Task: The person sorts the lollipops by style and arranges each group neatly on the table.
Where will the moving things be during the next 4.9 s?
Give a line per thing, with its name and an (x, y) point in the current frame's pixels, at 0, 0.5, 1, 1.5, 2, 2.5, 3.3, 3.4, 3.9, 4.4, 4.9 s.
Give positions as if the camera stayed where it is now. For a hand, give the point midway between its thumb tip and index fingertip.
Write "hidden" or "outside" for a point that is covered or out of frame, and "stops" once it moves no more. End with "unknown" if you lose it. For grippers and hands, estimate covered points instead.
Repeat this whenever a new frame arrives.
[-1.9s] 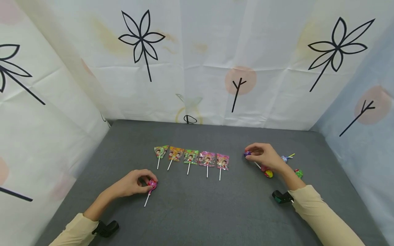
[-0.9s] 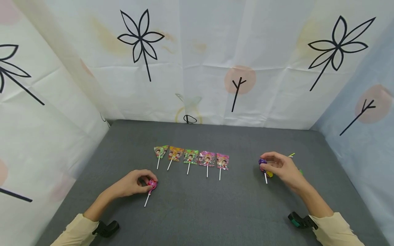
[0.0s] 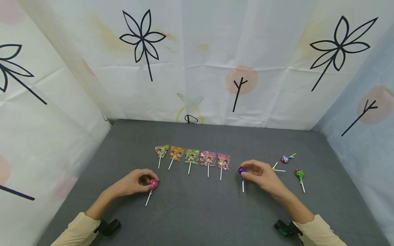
purple round lollipop: (242, 172) (220, 179) (194, 188) (178, 187) (170, 187) (167, 186) stops
right hand: (241, 172) (219, 179) (193, 189) (177, 188) (168, 188) (164, 187) (164, 188) (164, 188) (166, 186) (180, 180) (200, 180)

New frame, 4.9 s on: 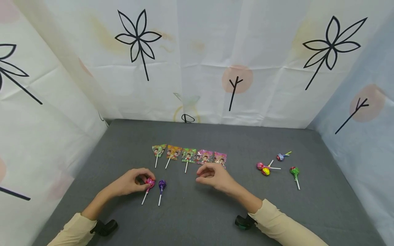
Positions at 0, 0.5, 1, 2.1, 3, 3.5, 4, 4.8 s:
pink round lollipop: (261, 166) (261, 166) hidden (260, 165) (261, 161) (262, 158) (258, 159) (241, 167)
right hand: (196, 179) (217, 173) (241, 164) (259, 163) (259, 163) (261, 158) (257, 159) (240, 166)

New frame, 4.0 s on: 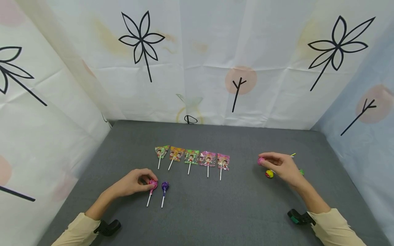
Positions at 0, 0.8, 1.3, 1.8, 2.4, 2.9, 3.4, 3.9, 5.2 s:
pink round lollipop: (262, 161) (245, 169) (237, 173) (231, 181) (215, 186) (197, 187) (186, 189) (182, 188) (180, 188)
right hand: (261, 161) (243, 168) (235, 174) (229, 181) (214, 187) (196, 189) (184, 190) (180, 190) (178, 189)

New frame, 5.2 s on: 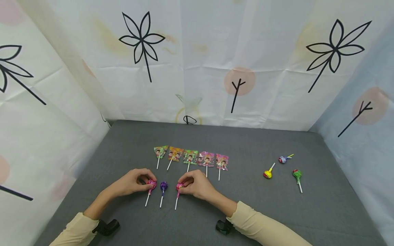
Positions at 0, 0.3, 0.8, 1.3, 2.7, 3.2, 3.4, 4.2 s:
right hand: (177, 189) (178, 190) (184, 185) (205, 182) (273, 167) (270, 173) (269, 175) (267, 177)

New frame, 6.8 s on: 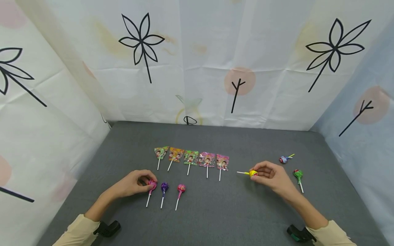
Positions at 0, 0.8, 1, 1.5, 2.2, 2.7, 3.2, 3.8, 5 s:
yellow round lollipop: (252, 174) (244, 180) (240, 182) (229, 186) (215, 191) (200, 193) (194, 192) stops
right hand: (253, 176) (244, 179) (240, 183) (229, 185) (213, 192) (199, 195) (192, 194) (191, 193) (221, 186)

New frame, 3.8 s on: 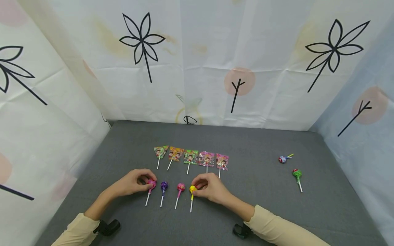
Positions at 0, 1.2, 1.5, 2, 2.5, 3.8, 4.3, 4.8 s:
green round lollipop: (297, 174) (297, 174) (297, 174) (297, 174) (297, 174) (297, 175) (295, 174) (285, 175)
right hand: (191, 192) (220, 185) (234, 185) (255, 186) (277, 186) (296, 174) (295, 172) (285, 174)

